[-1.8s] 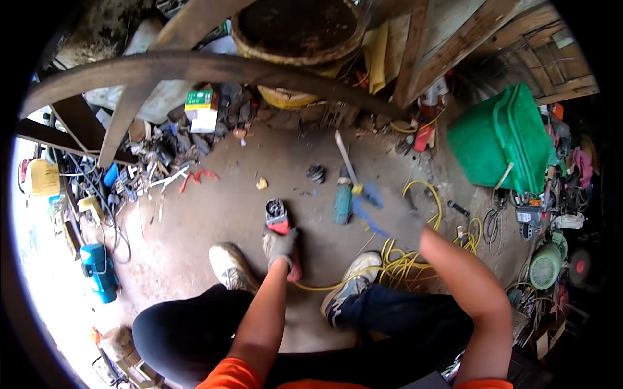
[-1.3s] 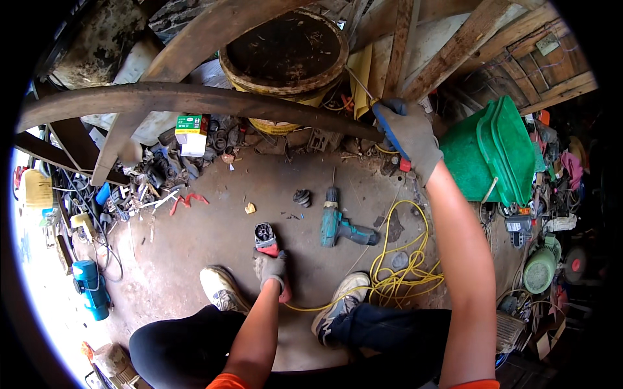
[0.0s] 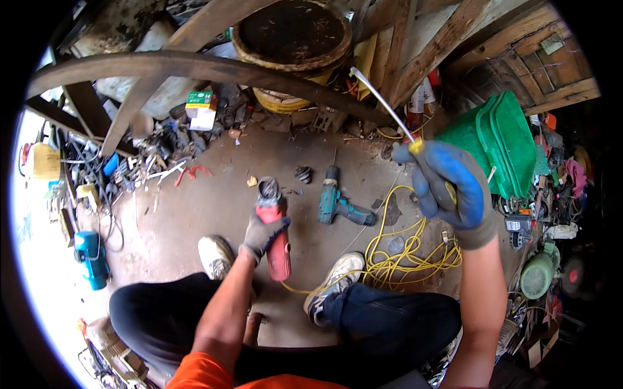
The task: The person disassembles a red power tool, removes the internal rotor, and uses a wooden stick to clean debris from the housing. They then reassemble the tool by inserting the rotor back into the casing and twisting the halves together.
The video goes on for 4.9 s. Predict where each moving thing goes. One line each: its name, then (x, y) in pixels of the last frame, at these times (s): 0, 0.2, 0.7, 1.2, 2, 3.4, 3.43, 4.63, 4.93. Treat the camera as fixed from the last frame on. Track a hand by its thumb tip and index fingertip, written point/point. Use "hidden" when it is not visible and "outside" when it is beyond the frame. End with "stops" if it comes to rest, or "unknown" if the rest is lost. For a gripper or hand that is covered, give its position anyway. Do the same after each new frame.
red angle grinder body: (274, 228) (295, 194) (317, 287) stops
yellow-handled flat screwdriver: (409, 136) (440, 185) (415, 293) (406, 288) (408, 290) (409, 295) (409, 294) (408, 294) (413, 292)
left hand: (286, 221)/(275, 206) (318, 200)/(304, 159) (342, 317)/(317, 235) (336, 321)/(311, 235) (331, 324)/(313, 240) (334, 323)/(310, 238) stops
right hand: (438, 154)/(410, 156) (467, 208)/(435, 198) (437, 322)/(427, 285) (430, 318)/(418, 283) (424, 318)/(430, 280) (424, 324)/(432, 291) (426, 323)/(433, 291) (430, 318)/(433, 288) (433, 318)/(438, 289)

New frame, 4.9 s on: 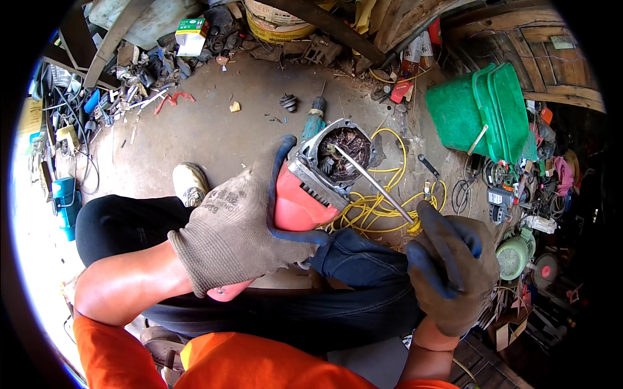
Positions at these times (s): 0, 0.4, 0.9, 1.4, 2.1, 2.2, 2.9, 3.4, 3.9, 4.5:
red angle grinder body: (294, 204) (295, 205) (295, 207) (294, 207) (290, 201) (289, 198) (275, 188) (243, 176) (218, 164) (205, 153)
yellow-handled flat screwdriver: (403, 214) (402, 214) (399, 214) (406, 215) (419, 213) (419, 210) (411, 194) (395, 135) outside hidden
left hand: (308, 249)/(286, 144) (310, 248)/(288, 146) (311, 250)/(287, 147) (311, 250)/(288, 147) (311, 242)/(286, 142) (309, 237)/(282, 140) (301, 210)/(265, 133) (274, 179)/(257, 145) (230, 174)/(225, 136) (193, 147)/(200, 123)
right hand: (423, 250)/(432, 210) (418, 254)/(428, 213) (419, 253)/(427, 212) (428, 252)/(433, 217) (435, 246)/(444, 210) (435, 242)/(443, 207) (433, 225)/(428, 187) (406, 155)/(396, 140) outside (295, 105)/(312, 98)

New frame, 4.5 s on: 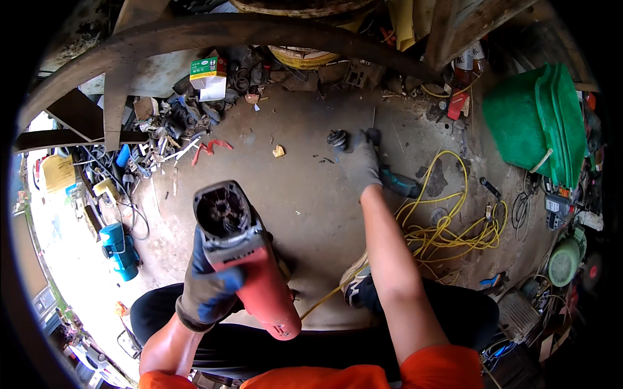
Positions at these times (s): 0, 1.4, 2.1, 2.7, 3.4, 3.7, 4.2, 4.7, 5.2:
red angle grinder body: (250, 263) (329, 373) (340, 376) outside outside (337, 381) (345, 357) (343, 360) (339, 350)
metal bevel gear and spindle assembly: (338, 140) (401, 330) (389, 316) (393, 315) (382, 313) (379, 315) (381, 301) (374, 302) (379, 296)
left hand: (237, 276)/(237, 214) outside/(356, 278) outside/(382, 296) outside/(390, 321) outside/(382, 346) (359, 383)/(371, 343) (372, 368)/(379, 327) (367, 373)/(372, 329) (365, 361)/(369, 319)
right hand: (342, 138)/(359, 125) outside/(463, 388) (411, 376)/(443, 374) (408, 367)/(425, 377) (389, 363)/(392, 364) (370, 380)/(406, 345) (410, 340)/(400, 329) (381, 350)/(396, 320) (418, 314)/(391, 332)

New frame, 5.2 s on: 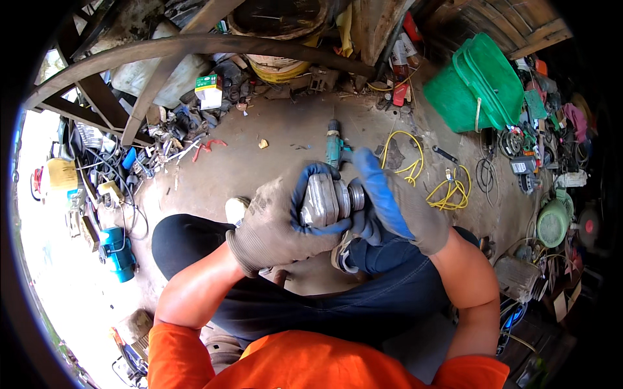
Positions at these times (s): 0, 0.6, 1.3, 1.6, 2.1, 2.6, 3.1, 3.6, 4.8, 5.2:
metal bevel gear and spindle assembly: (347, 198) (341, 199) (344, 206) (343, 209) (346, 211) (346, 216) (344, 216) (344, 210) stops
left hand: (341, 230)/(331, 177) (339, 234)/(334, 184) (345, 242)/(334, 186) (341, 241)/(332, 185) (340, 248)/(335, 188) (338, 251)/(332, 189) (344, 254)/(337, 190) (342, 242)/(333, 185) stops
right hand: (361, 158)/(356, 204) (351, 190)/(354, 179) (345, 213)/(354, 188) (354, 182)/(353, 222) (359, 222)/(361, 195) (356, 238)/(352, 196) (351, 231)/(355, 196) (348, 216)/(355, 192) (348, 193)/(350, 217) (349, 177)/(351, 213)

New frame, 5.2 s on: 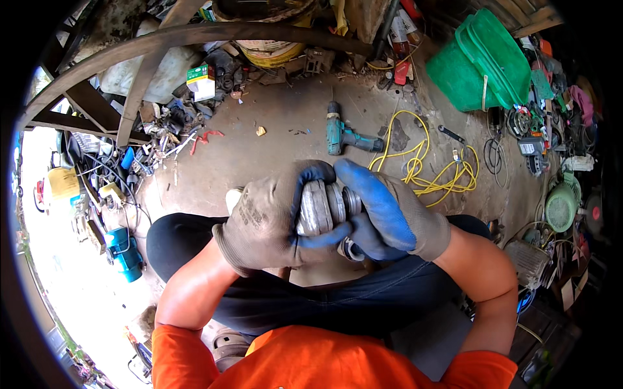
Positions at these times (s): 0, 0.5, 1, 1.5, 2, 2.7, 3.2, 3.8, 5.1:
red angle grinder body: (312, 218) (312, 218) (318, 204) (308, 202) (305, 210) (316, 225) stops
metal bevel gear and spindle assembly: (341, 202) (337, 202) (338, 182) (332, 161) (397, 161) (415, 185) (403, 170) (402, 160) (389, 161)
left hand: (342, 235)/(327, 172) (340, 240)/(328, 176) (336, 229)/(321, 144) (306, 140)/(314, 117) (207, 120)/(322, 111) (240, 111)/(351, 124) (250, 108)/(348, 122) (252, 110)/(345, 124) (247, 118)/(332, 135)
right hand: (346, 166)/(350, 205) (335, 209)/(351, 183) (347, 169)/(357, 180) (353, 142)/(347, 162) (436, 122)/(348, 141) (456, 138)/(368, 171) (446, 132)/(374, 138) (441, 123)/(362, 154) (409, 116)/(338, 148)

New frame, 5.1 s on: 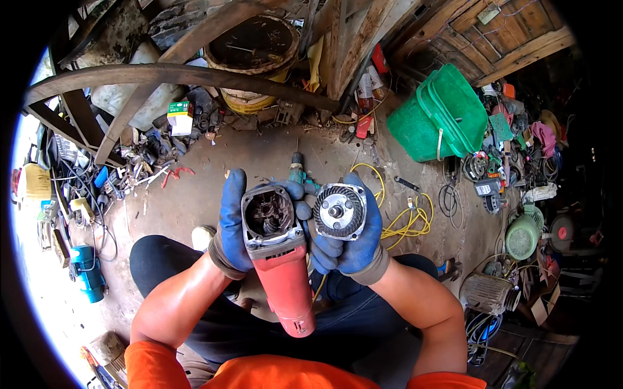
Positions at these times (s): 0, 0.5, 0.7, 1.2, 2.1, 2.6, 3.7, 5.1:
red angle grinder body: (279, 259) (280, 259) (281, 260) (281, 260) (280, 260) (279, 266) (277, 273) (266, 230)
metal bevel gear and spindle assembly: (340, 211) (335, 213) (337, 214) (339, 213) (335, 217) (338, 232) (342, 256) (346, 266)
right hand: (359, 174)/(298, 200) (360, 175)/(297, 196) (363, 173)/(299, 195) (370, 173)/(292, 188) (365, 172)/(291, 192) (353, 186)/(320, 201) (337, 221)/(322, 246) (357, 229)/(335, 235)

